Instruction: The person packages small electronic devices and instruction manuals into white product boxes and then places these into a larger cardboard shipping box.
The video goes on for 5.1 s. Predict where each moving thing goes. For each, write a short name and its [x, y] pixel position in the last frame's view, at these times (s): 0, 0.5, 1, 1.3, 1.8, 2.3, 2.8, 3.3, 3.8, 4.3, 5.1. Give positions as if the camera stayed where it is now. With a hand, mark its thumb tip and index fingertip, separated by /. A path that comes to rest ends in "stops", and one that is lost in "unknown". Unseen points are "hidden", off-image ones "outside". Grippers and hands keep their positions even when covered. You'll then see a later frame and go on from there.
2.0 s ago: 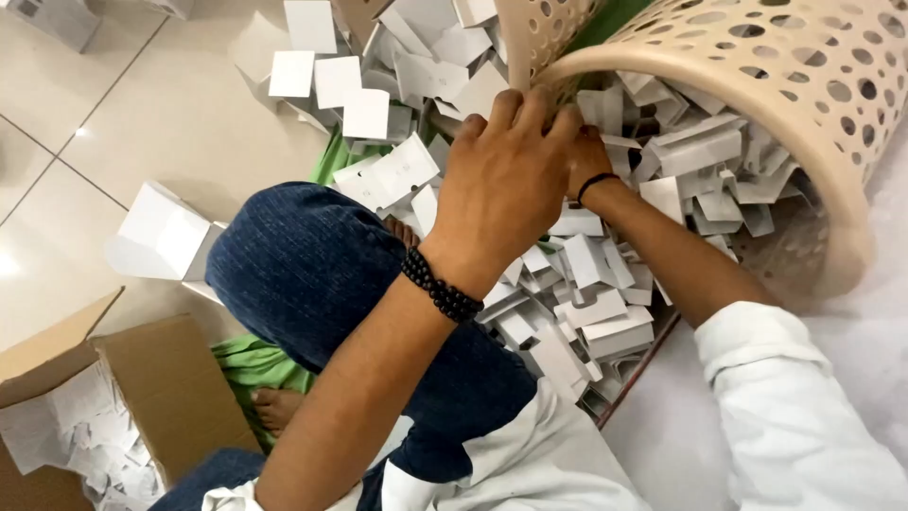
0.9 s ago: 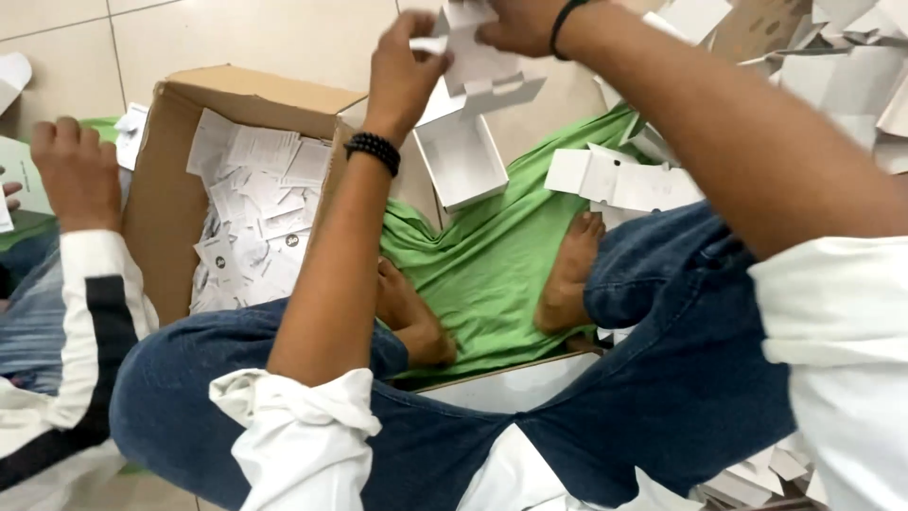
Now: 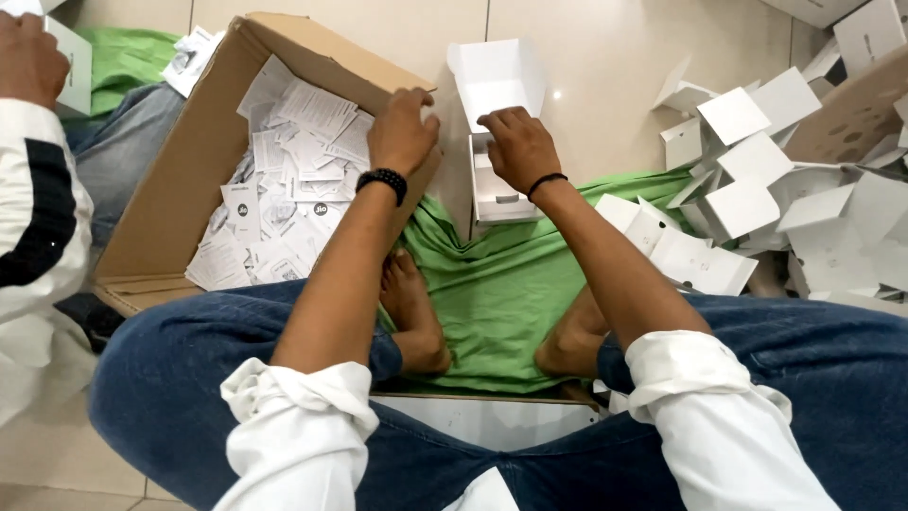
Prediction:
folded white cardboard tray with slots: [502, 185] [497, 180] [497, 180] [497, 180] [497, 180] [497, 180] [497, 180] [497, 180] [497, 180] [523, 188] [502, 154]
white QR code card: hidden hidden hidden hidden [359, 144] [406, 97] [375, 158] [384, 131] [520, 101] [561, 128] [571, 144]
white QR code card: hidden hidden hidden hidden hidden [297, 124] [316, 154] stops
white manual with round logo: hidden hidden hidden hidden hidden hidden hidden [297, 131] [538, 88] [580, 110] hidden
left hand: [431, 118]/[425, 104] [293, 196]/[283, 186] [307, 170]/[286, 164] [254, 162]/[254, 162] [319, 106]/[312, 108] [264, 138]/[258, 143] [335, 223]/[310, 217] [287, 140]/[271, 123] [457, 132]/[469, 128] [498, 197]/[499, 193] [489, 166]/[484, 153]
right hand: [493, 145]/[481, 125] [390, 201]/[364, 173] [391, 216]/[364, 173] [390, 217]/[366, 174] [370, 160]/[370, 135] [415, 107]/[410, 93] [382, 166]/[377, 153] [395, 140]/[391, 128] [517, 105]/[517, 99] [566, 127]/[565, 120] [577, 151]/[574, 142]

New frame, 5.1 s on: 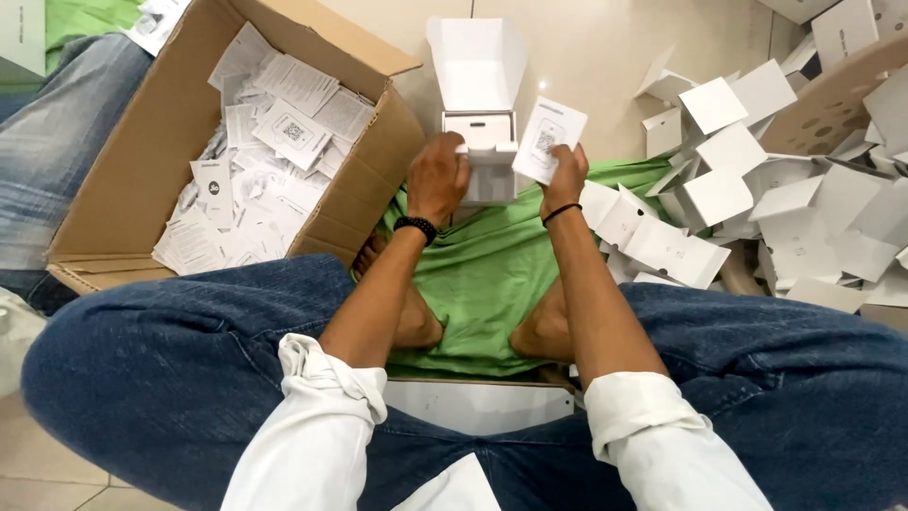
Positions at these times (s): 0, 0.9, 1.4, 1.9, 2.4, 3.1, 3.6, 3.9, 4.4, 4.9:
white product box with hinged lid: [477, 114] [477, 114] [477, 114] [477, 114] [477, 114] [477, 114] [472, 115] [479, 114] [481, 115] [475, 134]
folded white cardboard tray with slots: [480, 145] [483, 154] [433, 81] [342, 122] [505, 83] [475, 145] [471, 163] [474, 157] [478, 149] [475, 170]
white QR code card: [549, 141] [493, 159] [456, 172] [456, 172] [456, 172] hidden hidden hidden hidden hidden
left hand: [466, 158]/[462, 144] [464, 188]/[464, 173] [409, 120]/[407, 99] [245, 196]/[234, 186] [430, 124]/[432, 117] [447, 154]/[441, 140] [446, 152]/[436, 128] [442, 165]/[436, 133] [443, 170]/[439, 138] [547, 124]/[547, 90]
right hand: [554, 148]/[551, 139] [512, 148]/[517, 138] [464, 91]/[471, 77] [386, 121]/[387, 115] [535, 96]/[536, 91] [499, 150]/[508, 143] [509, 140]/[514, 143] [474, 188]/[502, 127] [475, 175]/[472, 174] [559, 134]/[565, 118]

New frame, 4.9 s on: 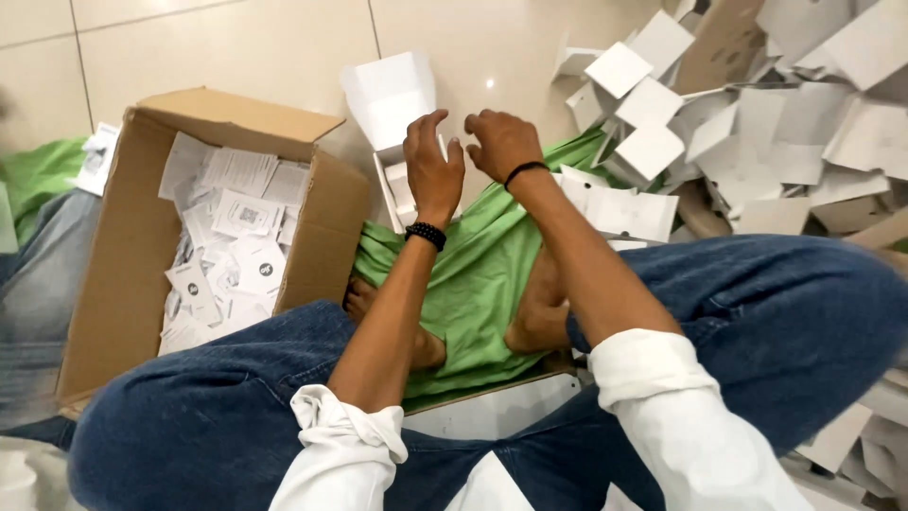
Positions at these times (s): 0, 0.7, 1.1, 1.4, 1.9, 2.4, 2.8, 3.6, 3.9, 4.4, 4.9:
white product box with hinged lid: [397, 139] [397, 139] [397, 139] [397, 139] [397, 139] [397, 139] [397, 139] [397, 139] [385, 156] stops
white folding cardboard insert with flaps: [619, 209] [619, 209] [619, 209] [579, 207] [473, 92] [507, 152] [463, 189] [419, 198] stops
left hand: [455, 143]/[444, 114] [579, 81]/[582, 59] [465, 109]/[465, 85] [401, 186]/[398, 175] [376, 165]/[359, 135] [457, 232]/[402, 185] [448, 251]/[405, 213] [380, 193]/[373, 173] [376, 186]/[371, 166] [376, 199]/[365, 179] [407, 211]/[410, 206]
right hand: [473, 147]/[474, 132] [673, 145]/[662, 114] [547, 185]/[545, 155] [540, 238]/[533, 194] [472, 118]/[499, 67] [538, 165]/[513, 161] [497, 179]/[477, 181] [442, 204]/[438, 185] [439, 199]/[435, 179] [434, 204]/[438, 183] [445, 225]/[445, 182]

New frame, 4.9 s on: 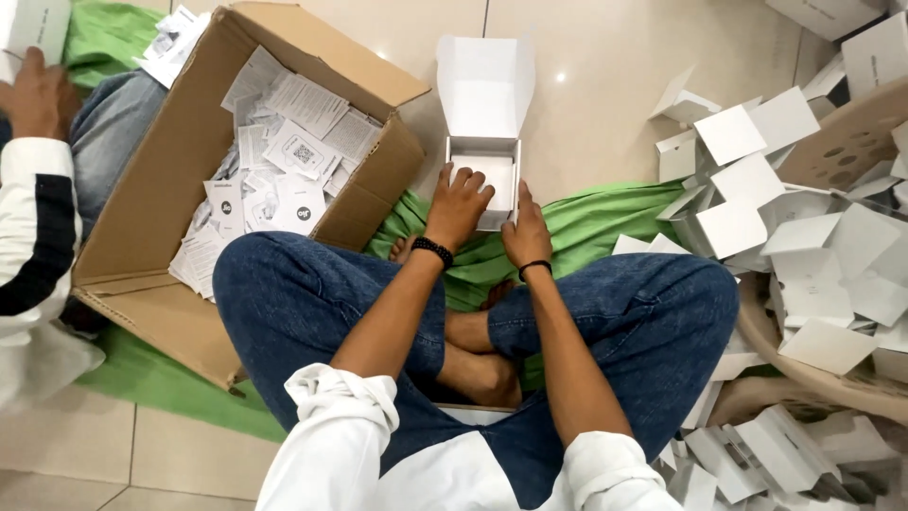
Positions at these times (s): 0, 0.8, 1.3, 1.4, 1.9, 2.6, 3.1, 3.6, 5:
white product box with hinged lid: [482, 139] [494, 152] [502, 198] [501, 204] [505, 201] [524, 183] [525, 183] [523, 181] outside
left hand: [478, 197]/[483, 193] [443, 117]/[449, 106] [425, 149]/[455, 156] [446, 157]/[455, 157] [476, 184]/[467, 178] [479, 150]/[474, 180] [480, 151]/[479, 164] [485, 170]/[474, 155] [448, 212]/[449, 181]
right hand: [510, 222]/[526, 178] [564, 107]/[540, 110] [600, 158]/[557, 164] [575, 169]/[555, 168] [533, 194]/[545, 180] [579, 168]/[566, 165] [584, 170]/[569, 162] [583, 173]/[567, 159] [503, 23]/[489, 20]

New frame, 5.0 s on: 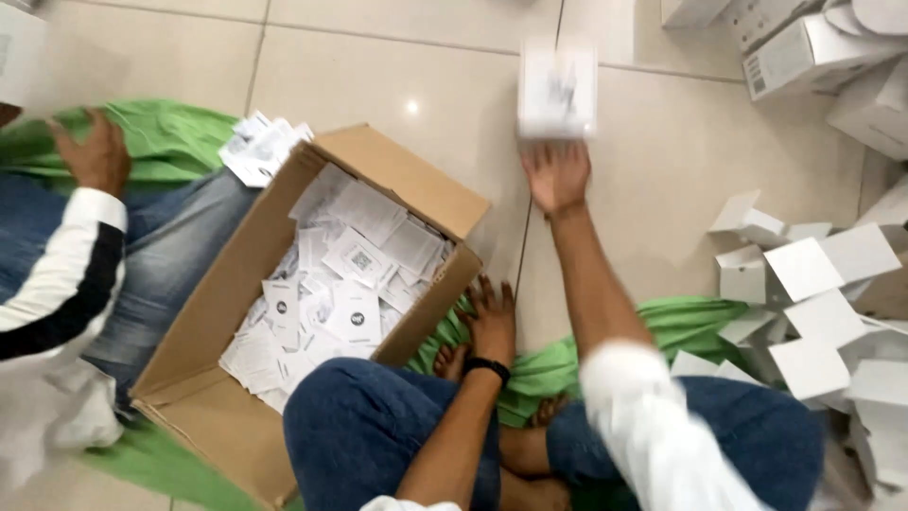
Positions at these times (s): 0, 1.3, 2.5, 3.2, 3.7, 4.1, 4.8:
white product box with hinged lid: hidden outside [711, 57] [618, 269] [589, 288] [601, 289] [589, 282]
left hand: [500, 311]/[503, 280] [604, 280]/[608, 233] [613, 229]/[634, 175] [572, 307]/[570, 291] [585, 382]/[581, 375] [563, 329]/[563, 319] [565, 346]/[557, 321]
right hand: [571, 141]/[554, 133] [688, 297]/[698, 272] [690, 112]/[742, 81] [636, 312]/[657, 300] [609, 324]/[642, 296] [637, 341]/[635, 320] [633, 366]/[661, 320]

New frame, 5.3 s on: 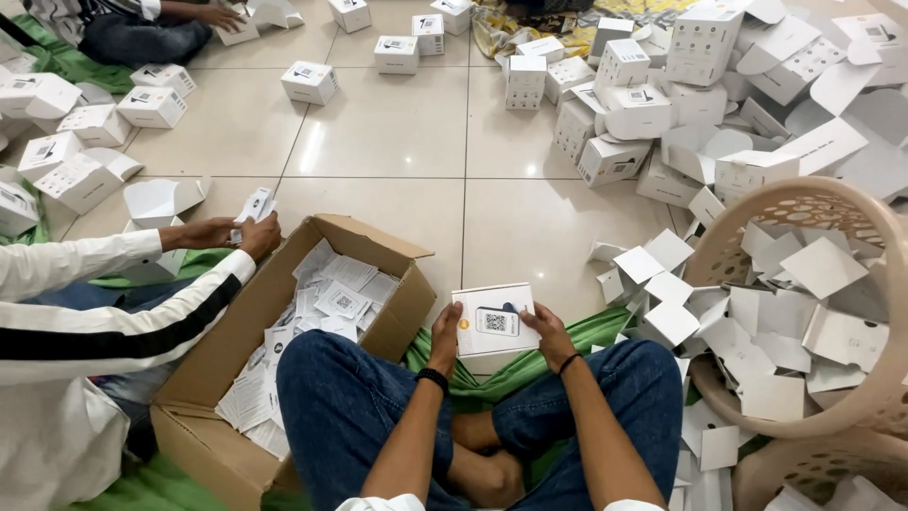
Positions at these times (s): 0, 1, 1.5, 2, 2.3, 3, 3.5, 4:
white QR code card: [342, 302] [342, 302] [342, 302] [342, 302] [342, 302] [338, 279] [335, 261] [338, 252]
white manual with round logo: hidden hidden hidden hidden hidden [321, 315] [305, 292] [314, 288]
white product box with hinged lid: [495, 324] [512, 311] [498, 308] [497, 299] stops
left hand: [458, 304]/[460, 303] [498, 336]/[475, 294] [469, 264]/[437, 265] [412, 241]/[404, 235] [332, 298]/[322, 290] [328, 329]/[313, 318] [284, 360]/[265, 356] [319, 299]/[314, 296]
right hand: [522, 313]/[523, 303] [527, 309]/[526, 302] [499, 390]/[495, 368] [474, 345]/[484, 329] [365, 288]/[365, 281] [335, 309]/[339, 285] [324, 280]/[333, 269] [332, 266]/[335, 263]

